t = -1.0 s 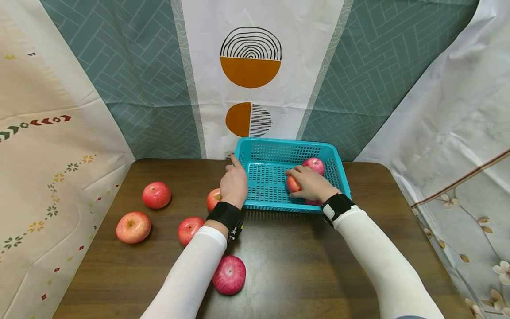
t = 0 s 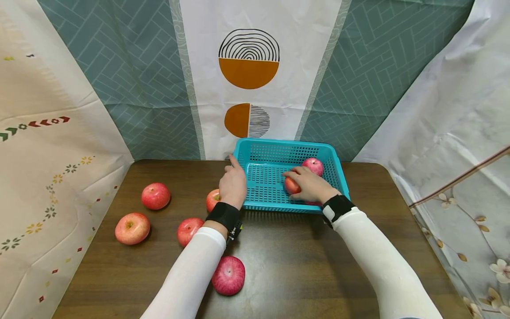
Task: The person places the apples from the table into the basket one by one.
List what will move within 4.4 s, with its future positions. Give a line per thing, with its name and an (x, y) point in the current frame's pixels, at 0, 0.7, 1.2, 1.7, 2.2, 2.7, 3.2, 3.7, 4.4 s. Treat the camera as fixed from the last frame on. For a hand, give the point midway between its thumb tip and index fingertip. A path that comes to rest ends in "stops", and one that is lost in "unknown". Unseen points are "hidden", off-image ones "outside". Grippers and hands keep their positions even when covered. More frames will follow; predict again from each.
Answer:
right hand: (284, 186) (287, 185) (287, 179) (311, 167) (329, 162) (336, 171) stops

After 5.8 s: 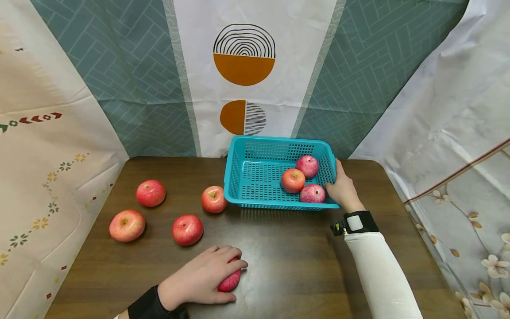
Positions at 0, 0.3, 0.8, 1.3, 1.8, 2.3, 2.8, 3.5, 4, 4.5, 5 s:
dark pink apple: (226, 273) (226, 272) (236, 260) (255, 230) (275, 202) (281, 189) (282, 185) (281, 189) stops
left hand: (238, 283) (237, 281) (249, 266) (269, 236) (287, 203) (290, 187) (291, 181) (292, 192) stops

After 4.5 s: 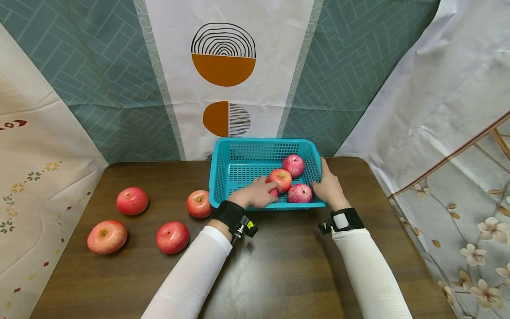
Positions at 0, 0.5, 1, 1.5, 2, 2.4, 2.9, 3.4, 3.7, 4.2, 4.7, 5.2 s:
left hand: (278, 196) (277, 195) (277, 195) (278, 195) (278, 191) (274, 187) (267, 189) (248, 197) (218, 201) (182, 225) (185, 236) (185, 237)

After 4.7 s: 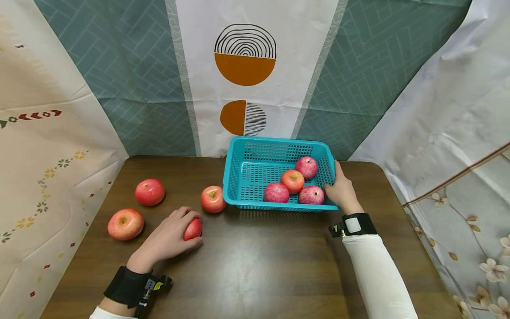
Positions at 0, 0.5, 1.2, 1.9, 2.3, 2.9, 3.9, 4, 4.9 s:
red apple: (187, 229) (188, 229) (185, 229) (186, 228) (188, 223) (201, 200) (252, 162) (256, 159) (266, 165)
left hand: (199, 229) (198, 231) (195, 229) (196, 227) (196, 219) (208, 193) (259, 162) (262, 161) (273, 172)

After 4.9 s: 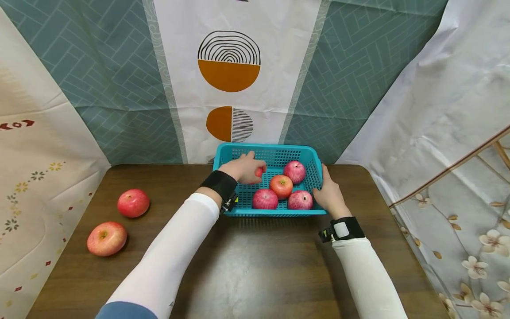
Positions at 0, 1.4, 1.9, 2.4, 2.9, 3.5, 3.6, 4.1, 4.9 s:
red apple: (253, 171) (261, 171) (265, 172) stops
left hand: (261, 177) (265, 171) (268, 174) (270, 174) (271, 174) (273, 171) (273, 171) (274, 169) (275, 167)

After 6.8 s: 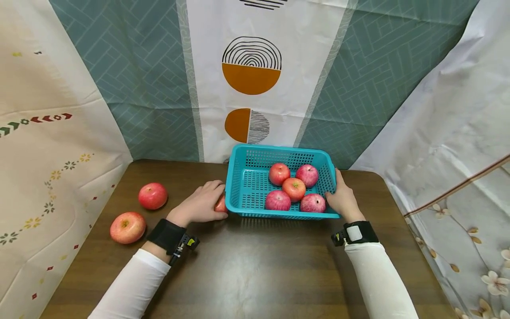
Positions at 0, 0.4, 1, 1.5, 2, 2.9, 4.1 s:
red-yellow apple: (216, 203) (216, 203) (215, 204) (214, 203) (204, 191) (240, 175) (251, 197)
left hand: (227, 203) (227, 207) (223, 207) (221, 205) (211, 192) (246, 175) (258, 197)

